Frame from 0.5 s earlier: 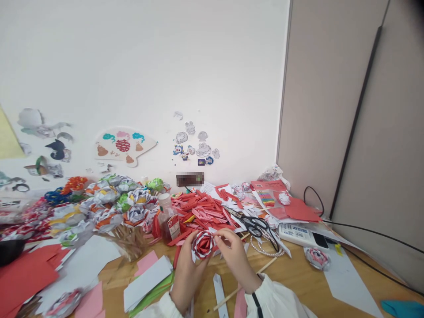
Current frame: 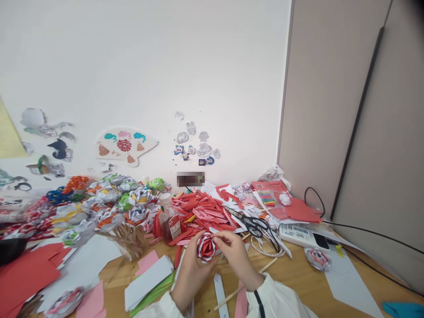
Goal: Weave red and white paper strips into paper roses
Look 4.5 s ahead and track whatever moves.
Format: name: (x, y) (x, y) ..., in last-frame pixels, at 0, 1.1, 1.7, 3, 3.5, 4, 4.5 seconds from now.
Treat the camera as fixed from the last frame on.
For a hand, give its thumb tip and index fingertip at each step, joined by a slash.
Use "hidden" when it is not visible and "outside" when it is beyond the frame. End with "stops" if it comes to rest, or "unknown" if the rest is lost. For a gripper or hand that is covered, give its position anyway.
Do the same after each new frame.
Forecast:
red and white paper rose: (206, 246) (207, 247) (203, 245) (204, 242) (158, 256) (119, 283) (117, 277)
left hand: (212, 255)/(205, 233) (206, 254)/(205, 235) (210, 250)/(202, 236) (211, 249)/(205, 247) (158, 266)/(154, 246) (119, 292)/(109, 282) (112, 284)/(103, 268)
right hand: (214, 237)/(211, 236) (218, 240)/(214, 245) (216, 243)/(209, 235) (211, 247)/(211, 235) (209, 249)/(207, 235) (207, 252)/(206, 249) (208, 253)/(205, 253)

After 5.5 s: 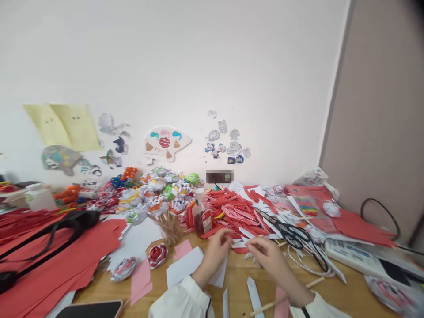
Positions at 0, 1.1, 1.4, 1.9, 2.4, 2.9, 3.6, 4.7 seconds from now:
folded white paper strip: (226, 304) (242, 293) (235, 241) (244, 246) (243, 247) (245, 251) (247, 253) (247, 262)
folded white paper strip: (255, 299) (246, 268) (253, 238) (246, 244) (245, 248) (246, 251) (248, 253) (248, 260)
left hand: (227, 239)/(233, 234) (229, 284)/(233, 287) (235, 248)/(236, 246) (251, 257)/(246, 256) unknown
right hand: (247, 247)/(244, 251) (257, 261)/(254, 261) (260, 242)/(254, 239) (248, 248)/(251, 259) (247, 251)/(252, 267) (248, 257)/(248, 269) (253, 248)/(255, 252) (251, 245)/(252, 240)

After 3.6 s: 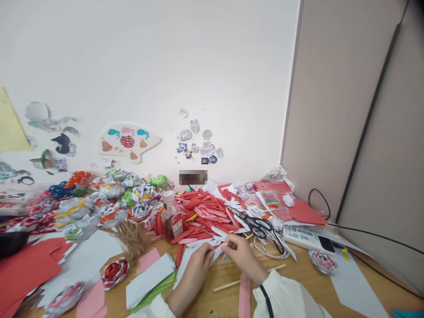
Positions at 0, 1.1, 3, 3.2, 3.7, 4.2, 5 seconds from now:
folded white paper strip: (217, 253) (216, 262) (209, 245) (208, 246) (213, 248) (215, 251) (215, 258)
left hand: (214, 251)/(214, 258) (220, 253)/(220, 257) (215, 246)/(212, 252) (213, 244)/(211, 254) (216, 247)/(218, 263) (217, 249)/(218, 261) (219, 251)/(219, 269)
right hand: (222, 247)/(225, 250) (220, 244)/(222, 239) (220, 250)/(219, 249) (219, 250)/(219, 254) (221, 250)/(218, 242) (215, 250)/(213, 232) (216, 246)/(214, 247)

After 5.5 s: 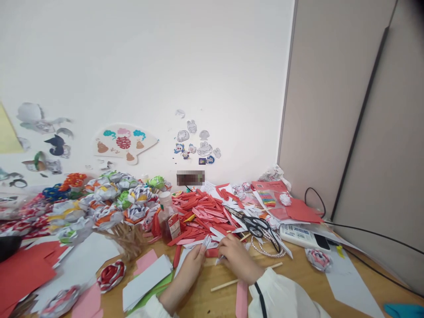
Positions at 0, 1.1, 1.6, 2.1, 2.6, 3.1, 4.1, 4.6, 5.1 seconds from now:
folded white paper strip: (207, 244) (211, 247) (215, 247) (214, 253) (214, 248) (217, 248) (218, 245) (218, 248) (217, 250)
right hand: (221, 258)/(218, 259) (212, 241)/(216, 248) (213, 245)/(216, 245) (213, 244)/(215, 242) (213, 244)/(216, 252) (216, 238)/(220, 246) (221, 234)/(224, 242) stops

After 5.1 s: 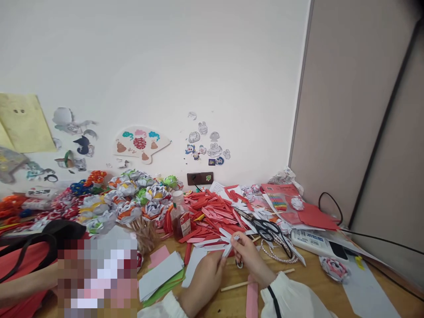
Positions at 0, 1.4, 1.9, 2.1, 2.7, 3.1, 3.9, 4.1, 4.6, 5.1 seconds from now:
folded white paper strip: (227, 250) (225, 250) (225, 251) (224, 252) (225, 252) (225, 250) (224, 248) (224, 247) (211, 244) (211, 243)
folded white paper strip: (229, 247) (227, 248) (226, 249) (225, 250) (227, 249) (226, 248) (227, 245) (227, 246) (218, 249) (218, 252)
left hand: (224, 257)/(229, 263) (228, 249)/(226, 265) (228, 250)/(227, 263) (228, 249)/(226, 263) (228, 250)/(224, 265) (227, 250)/(226, 262) (222, 250)/(227, 257) (224, 248)/(225, 256) (215, 237)/(211, 247) unknown
right hand: (231, 237)/(232, 243) (227, 240)/(225, 242) (227, 240)/(224, 238) (226, 242)/(224, 236) (227, 242)/(226, 241) (227, 243)/(226, 242) (227, 239)/(230, 243) (226, 239)/(228, 245) (221, 250)/(226, 253) (219, 251)/(221, 251)

